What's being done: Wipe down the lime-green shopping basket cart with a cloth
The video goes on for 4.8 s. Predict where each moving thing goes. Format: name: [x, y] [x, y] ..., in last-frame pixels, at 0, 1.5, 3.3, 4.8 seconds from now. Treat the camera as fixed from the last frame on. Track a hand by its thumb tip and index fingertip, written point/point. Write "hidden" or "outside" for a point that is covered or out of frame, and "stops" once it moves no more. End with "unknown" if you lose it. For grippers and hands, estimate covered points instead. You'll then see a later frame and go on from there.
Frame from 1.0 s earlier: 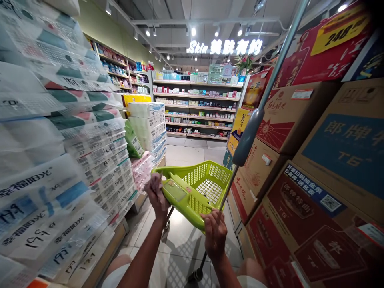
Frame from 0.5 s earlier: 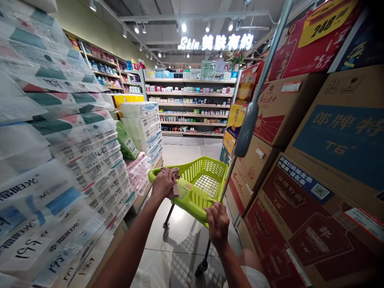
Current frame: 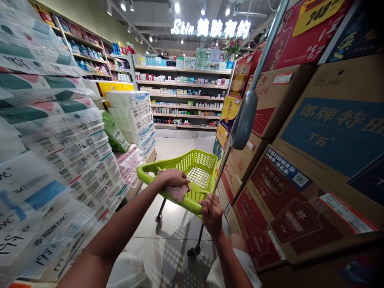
lime-green shopping cart: [187, 178] [173, 179] [174, 179] [183, 177]
pink cleaning cloth: [178, 190] [178, 198] [156, 193] [170, 189]
left hand: [189, 180]/[184, 184] [183, 181]/[177, 185] [163, 203]/[161, 194] [171, 192]/[167, 193]
right hand: [204, 202]/[198, 207] [194, 194]/[195, 201] [189, 183]/[186, 178] [208, 180]/[204, 178]

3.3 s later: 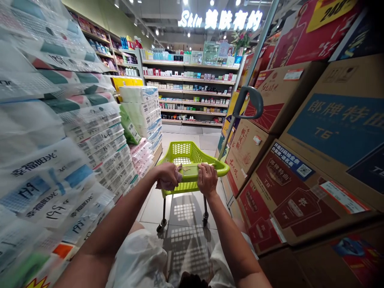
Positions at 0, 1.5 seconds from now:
pink cleaning cloth: [170, 178] [183, 174]
left hand: [177, 186]/[174, 179] [185, 176]/[181, 178]
right hand: [200, 170]/[197, 166] [217, 169]/[213, 167]

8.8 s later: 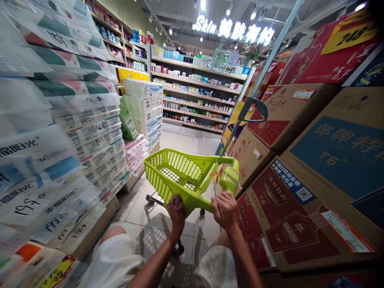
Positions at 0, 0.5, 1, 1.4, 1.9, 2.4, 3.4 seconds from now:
lime-green shopping cart: [186, 178] [186, 179] [185, 182] [186, 187] [186, 186] [186, 189] [188, 190]
pink cleaning cloth: hidden [161, 180] [171, 178] [164, 181] [156, 182] [131, 188] [178, 205]
right hand: [213, 198]/[215, 209] [213, 196]/[215, 208] [217, 199]/[221, 210] [229, 200]/[231, 211] [223, 198]/[224, 207] [228, 199]/[228, 207] [226, 199]/[226, 208]

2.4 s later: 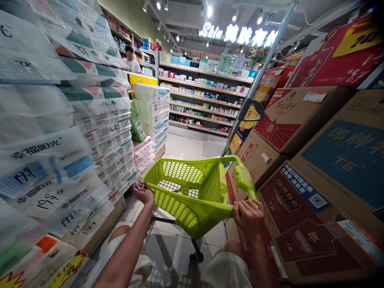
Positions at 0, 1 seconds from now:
pink cleaning cloth: [140, 187] [185, 206]
left hand: [143, 187]/[137, 183] [182, 209]/[182, 197]

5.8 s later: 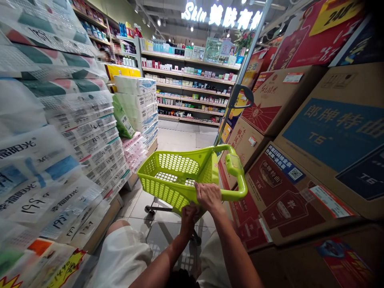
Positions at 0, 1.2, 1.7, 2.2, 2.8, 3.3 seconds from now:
lime-green shopping cart: [185, 178] [192, 183] stops
pink cleaning cloth: [193, 211] [165, 190] [158, 201] [152, 212] [161, 226] [164, 219]
left hand: [196, 209]/[192, 210] [163, 192]/[168, 183] unknown
right hand: [196, 183]/[199, 192] [187, 193]/[185, 198] [194, 190]/[192, 196] [196, 189]/[194, 195] [184, 202]/[182, 209] [188, 201]/[187, 211]

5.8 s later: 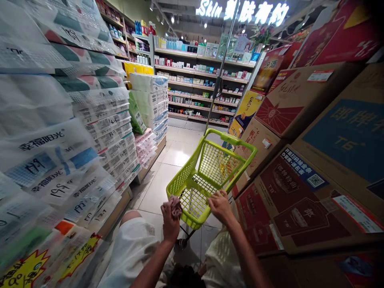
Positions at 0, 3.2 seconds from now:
lime-green shopping cart: [205, 178] [192, 173]
pink cleaning cloth: [175, 207] [175, 179]
left hand: [174, 208]/[173, 199] [178, 184]/[173, 179]
right hand: [205, 199]/[206, 208] [217, 207]/[217, 217]

